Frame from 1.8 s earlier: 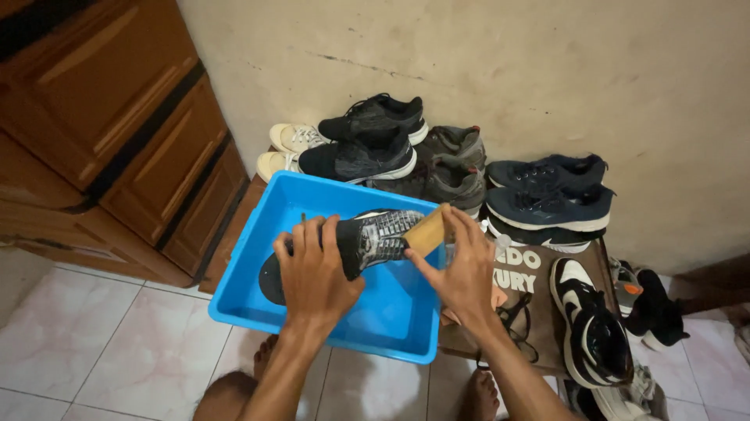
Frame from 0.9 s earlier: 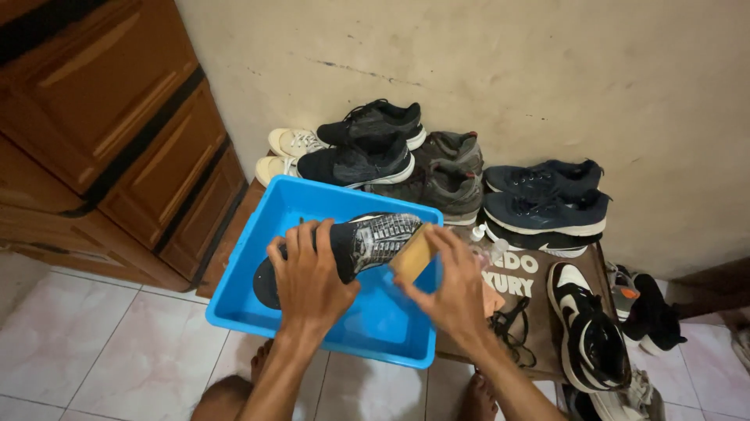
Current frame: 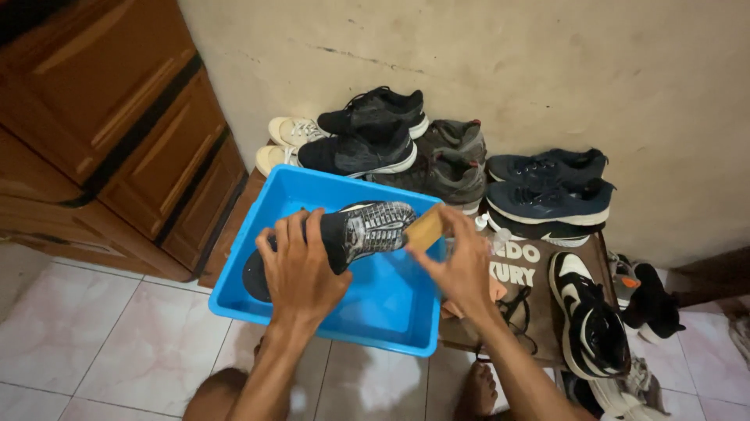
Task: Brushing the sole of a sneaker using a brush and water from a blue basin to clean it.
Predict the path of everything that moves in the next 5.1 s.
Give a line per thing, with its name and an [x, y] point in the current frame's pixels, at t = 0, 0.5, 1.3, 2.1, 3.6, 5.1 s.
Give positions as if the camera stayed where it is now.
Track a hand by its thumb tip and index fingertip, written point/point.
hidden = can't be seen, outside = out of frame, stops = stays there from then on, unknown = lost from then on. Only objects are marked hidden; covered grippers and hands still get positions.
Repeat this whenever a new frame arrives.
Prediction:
black sneaker with soapy treaded sole: [329, 243] [331, 244] [335, 248] [340, 250] [347, 253] [354, 258]
wooden scrub brush: [424, 229] [426, 227] [423, 230] [429, 220] [408, 228] [388, 241]
left hand: [334, 265]/[321, 212] [337, 265]/[325, 211] [337, 265]/[331, 213] [343, 268]/[335, 214] [349, 272]/[343, 217] [357, 280]/[355, 225]
right hand: [407, 246]/[440, 210] [405, 239]/[442, 206] [400, 248]/[436, 205] [407, 237]/[444, 201] [389, 246]/[423, 204] [376, 270]/[392, 214]

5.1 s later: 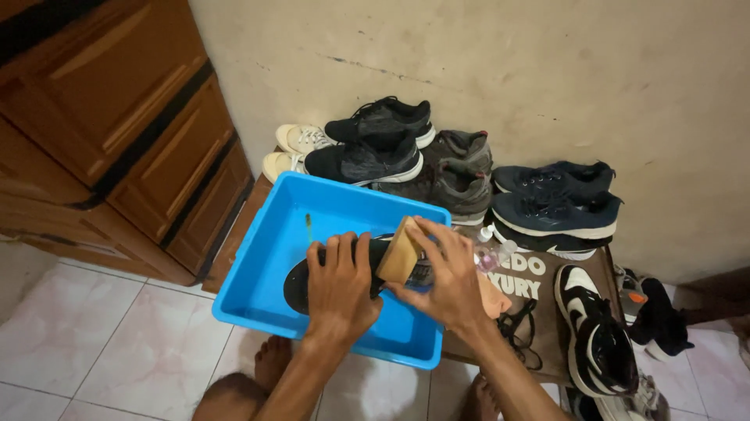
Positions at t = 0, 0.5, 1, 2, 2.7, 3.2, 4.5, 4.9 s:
black sneaker with soapy treaded sole: [364, 268] [367, 267] [363, 266] [366, 265] [360, 261] [352, 259] [350, 254] [354, 262]
wooden scrub brush: [400, 253] [421, 232] [402, 252] [418, 241] [411, 246] [402, 254] [443, 233] [445, 241]
left hand: [366, 290]/[367, 236] [371, 290]/[368, 235] [366, 288]/[364, 232] [367, 287]/[366, 231] [365, 281]/[358, 227] [356, 279]/[349, 223] [363, 276]/[339, 221] [353, 292]/[351, 220]
right hand: [386, 281]/[404, 225] [404, 256]/[435, 206] [390, 278]/[410, 228] [403, 264]/[430, 217] [399, 268]/[427, 221] [388, 280]/[415, 228] [435, 244]/[459, 216] [442, 236]/[455, 226]

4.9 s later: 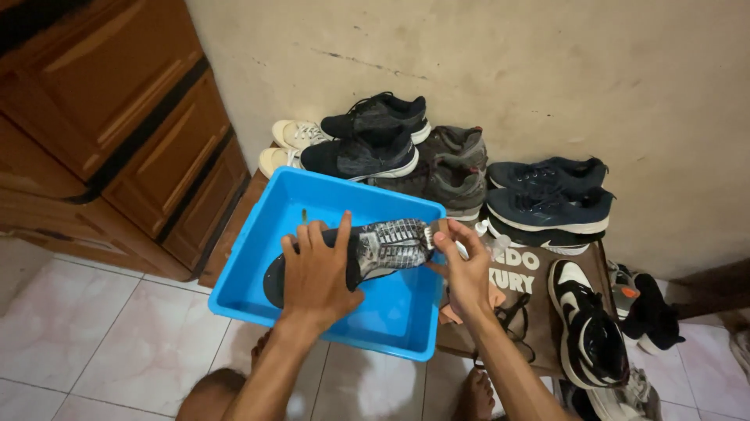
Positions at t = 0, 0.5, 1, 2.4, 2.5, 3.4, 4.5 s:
black sneaker with soapy treaded sole: [348, 256] [347, 257] [357, 261] [362, 265] [363, 264] [360, 262] [357, 261]
wooden scrub brush: [438, 235] [425, 237] [415, 248] [399, 241] [408, 231] [418, 229] [414, 238]
left hand: [347, 286]/[345, 215] [342, 277]/[342, 223] [349, 284]/[350, 228] [353, 282]/[363, 230] [354, 282]/[364, 231] [352, 279]/[357, 228] [350, 273]/[355, 226]
right hand: [435, 230]/[448, 220] [407, 255]/[441, 216] [398, 265]/[425, 221] [380, 269]/[403, 221] [391, 255]/[416, 213] [401, 253]/[427, 215] [395, 254]/[427, 215]

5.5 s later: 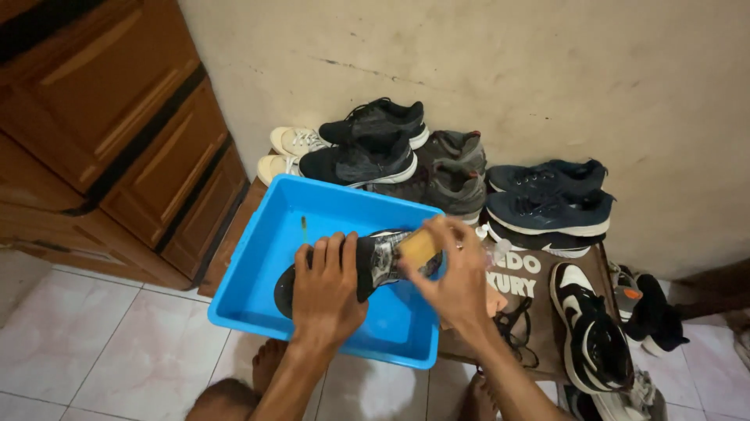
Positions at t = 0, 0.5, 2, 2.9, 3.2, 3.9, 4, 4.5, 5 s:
wooden scrub brush: [420, 247] [424, 247] [433, 242] [420, 252] [438, 245] [408, 258] [426, 246] [430, 249] [419, 265]
left hand: [352, 284]/[354, 235] [346, 287]/[344, 232] [349, 284]/[353, 233] [350, 282]/[347, 231] [347, 280]/[344, 229] [350, 283]/[350, 230] [350, 283]/[348, 228] [343, 280]/[338, 227] [345, 282]/[337, 228]
right hand: [399, 259]/[422, 223] [406, 258]/[428, 223] [413, 253]/[438, 221] [400, 265]/[422, 230] [420, 254]/[448, 226] [393, 274]/[411, 235] [408, 260]/[432, 225] [412, 264]/[435, 231] [400, 284]/[422, 244]

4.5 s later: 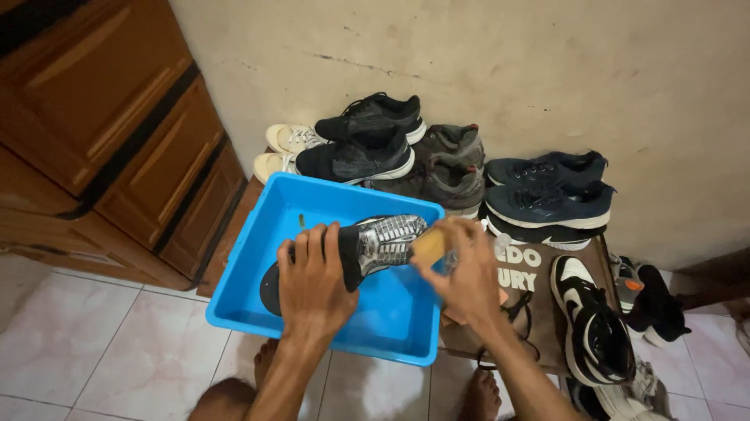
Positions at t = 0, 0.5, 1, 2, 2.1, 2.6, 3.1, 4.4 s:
wooden scrub brush: [430, 246] [419, 262] [432, 249] [431, 244] [427, 246] [450, 233] [442, 237] [418, 243]
left hand: [343, 278]/[336, 223] [344, 279]/[336, 224] [345, 279]/[338, 227] [349, 284]/[346, 228] stops
right hand: [412, 261]/[435, 227] [400, 281]/[422, 241] [415, 266]/[437, 229] [413, 259]/[435, 225] [410, 260]/[431, 225] [429, 245]/[456, 215] [422, 249]/[447, 217] [399, 255]/[422, 219]

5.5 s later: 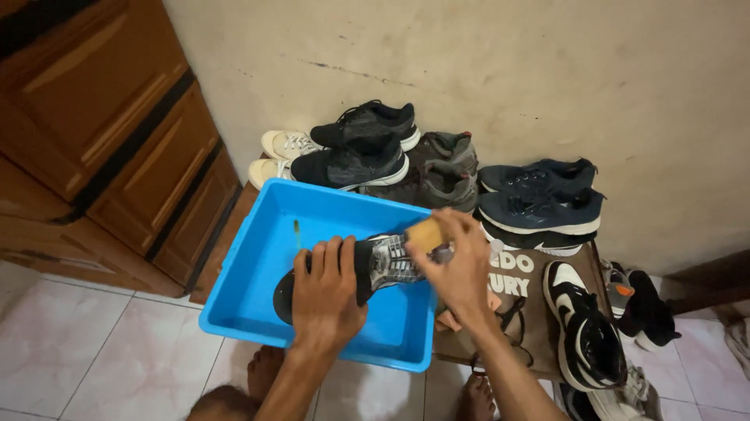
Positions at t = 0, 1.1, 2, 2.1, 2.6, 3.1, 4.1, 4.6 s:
black sneaker with soapy treaded sole: [357, 270] [338, 255] [332, 257] [334, 257] [338, 262] [351, 274] [348, 270] [342, 266]
wooden scrub brush: [425, 235] [426, 245] [428, 236] [431, 236] [429, 235] [396, 247] [412, 228] [407, 238]
left hand: [357, 293]/[350, 239] [339, 280]/[324, 226] [334, 281]/[324, 227] [335, 279]/[326, 226] [338, 285]/[332, 231] [349, 291]/[350, 239] [347, 293]/[343, 237] [347, 287]/[335, 232]
right hand: [410, 249]/[434, 214] [407, 261]/[437, 230] [411, 249]/[432, 216] [412, 247]/[435, 216] [410, 247]/[436, 215] [378, 263]/[402, 222] [395, 244]/[420, 207] [391, 256]/[412, 217]

